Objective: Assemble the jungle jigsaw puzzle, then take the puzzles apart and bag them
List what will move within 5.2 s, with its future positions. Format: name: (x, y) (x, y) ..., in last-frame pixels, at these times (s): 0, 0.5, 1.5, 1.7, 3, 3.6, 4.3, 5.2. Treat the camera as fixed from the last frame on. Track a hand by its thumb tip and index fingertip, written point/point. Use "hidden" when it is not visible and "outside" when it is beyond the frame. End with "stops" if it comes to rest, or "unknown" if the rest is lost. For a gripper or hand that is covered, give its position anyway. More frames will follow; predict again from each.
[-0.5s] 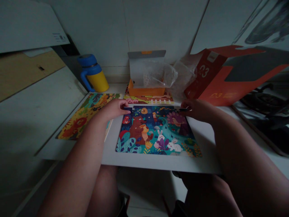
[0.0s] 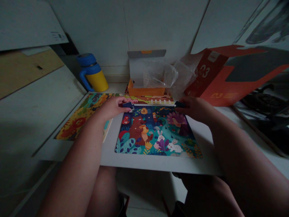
stack of dark blue puzzle pieces: (180, 104) (177, 108) (174, 106) (173, 105) (165, 108) (165, 106) (165, 105) (157, 111)
small bunch of navy puzzle pieces: (128, 105) (135, 108) (135, 106) (136, 105) (142, 110) (142, 109) hidden hidden
left hand: (132, 111)/(128, 107) (139, 112)/(139, 106) (139, 110)/(139, 104) (142, 109)/(140, 106) (146, 116)/(143, 108) (147, 116)/(145, 106) unknown
right hand: (176, 109)/(179, 108) (170, 114)/(170, 110) (170, 109)/(170, 108) (168, 109)/(169, 107) (161, 114)/(164, 105) (160, 110)/(161, 107) (161, 109)/(161, 105) (155, 115)/(152, 111)

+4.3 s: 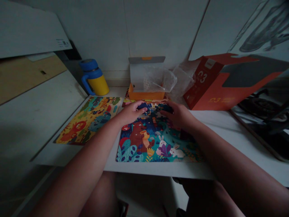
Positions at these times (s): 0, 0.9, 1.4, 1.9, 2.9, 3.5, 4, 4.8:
stack of dark blue puzzle pieces: (165, 108) (158, 115) (158, 115) (187, 117) (183, 120) (183, 119) (186, 118) (177, 119)
right hand: (162, 112)/(161, 109) (156, 119)/(153, 115) (157, 121)/(156, 118) (185, 121)/(185, 119) (182, 128)/(180, 118) (182, 128)/(182, 117) (184, 127)/(182, 120) (174, 126)/(173, 117)

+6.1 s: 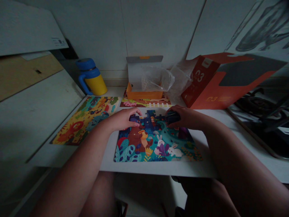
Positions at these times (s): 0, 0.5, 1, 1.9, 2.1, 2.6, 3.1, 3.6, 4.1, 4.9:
stack of dark blue puzzle pieces: (173, 118) (170, 116) (170, 116) (176, 114) (173, 115) (172, 115) (174, 112) (164, 114) (158, 115) (163, 112)
small bunch of blue-purple puzzle pieces: (135, 119) (135, 119) (149, 120) (154, 123) (156, 124) (155, 121) (153, 119) (151, 116) hidden hidden
left hand: (138, 125)/(140, 117) (139, 124)/(142, 120) (155, 124)/(155, 121) (158, 126)/(159, 125) (159, 126)/(161, 125) (164, 135)/(166, 135) (162, 131)/(164, 132) (152, 111)/(151, 115) (154, 107)/(154, 110) (155, 109)/(157, 107)
right hand: (168, 127)/(167, 115) (167, 127)/(164, 118) (167, 126)/(165, 118) (171, 121)/(170, 117) (170, 123)/(168, 119) (168, 123)/(167, 121) (168, 119)/(168, 117) (160, 124)/(159, 117) (152, 124)/(157, 113) (160, 116)/(161, 111)

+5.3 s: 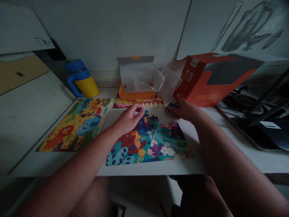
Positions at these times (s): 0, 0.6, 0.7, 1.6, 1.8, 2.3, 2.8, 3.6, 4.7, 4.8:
bunch of red and blue puzzle pieces: hidden hidden hidden (117, 131) (117, 131) (116, 130) (116, 130) (113, 123) (113, 157) (113, 158)
bunch of purple puzzle pieces: hidden hidden hidden (176, 128) (176, 128) (176, 127) (178, 126) (179, 119) (185, 149) (185, 150)
left hand: (144, 112)/(144, 111) (142, 112)/(142, 111) (142, 112)/(142, 111) (114, 112)/(112, 115) (117, 131)/(114, 127) (119, 136)/(116, 130) (120, 136)/(114, 130) (119, 124)/(115, 124) (120, 155)/(111, 161) (120, 156)/(112, 161)

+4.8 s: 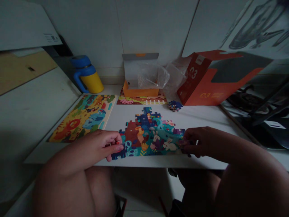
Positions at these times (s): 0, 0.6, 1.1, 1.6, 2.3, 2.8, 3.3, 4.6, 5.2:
bunch of red and blue puzzle pieces: (117, 149) (118, 142) (118, 142) (119, 146) (120, 141) (117, 141) (136, 138) hidden hidden
bunch of purple puzzle pieces: (186, 145) (188, 152) (185, 153) (185, 151) (191, 145) (195, 145) (171, 141) hidden (175, 105)
left hand: (124, 148)/(116, 153) (123, 148)/(113, 147) (123, 148)/(117, 143) (120, 157)/(122, 145) (121, 146)/(124, 138) (117, 145)/(120, 133) (139, 144)/(138, 133) (115, 142)/(118, 132) (113, 145)/(120, 135)
right hand: (184, 149)/(187, 149) (181, 145)/(192, 153) (180, 147)/(190, 153) (182, 153)/(183, 142) (190, 147)/(186, 139) (194, 148)/(192, 141) (171, 144)/(170, 133) unknown

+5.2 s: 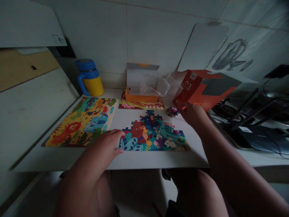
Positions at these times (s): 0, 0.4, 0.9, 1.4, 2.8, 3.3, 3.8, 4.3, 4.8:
left hand: (119, 148)/(126, 138) (120, 149)/(127, 147) (122, 149)/(128, 143) (118, 145)/(127, 138) (135, 148)/(139, 142) (135, 145)/(140, 141) (134, 142)/(138, 140) (144, 147)/(149, 140) (144, 147)/(149, 141)
right hand: (179, 109)/(179, 109) (189, 149)/(180, 141) (188, 148)/(181, 147) (186, 141)/(179, 140) unknown

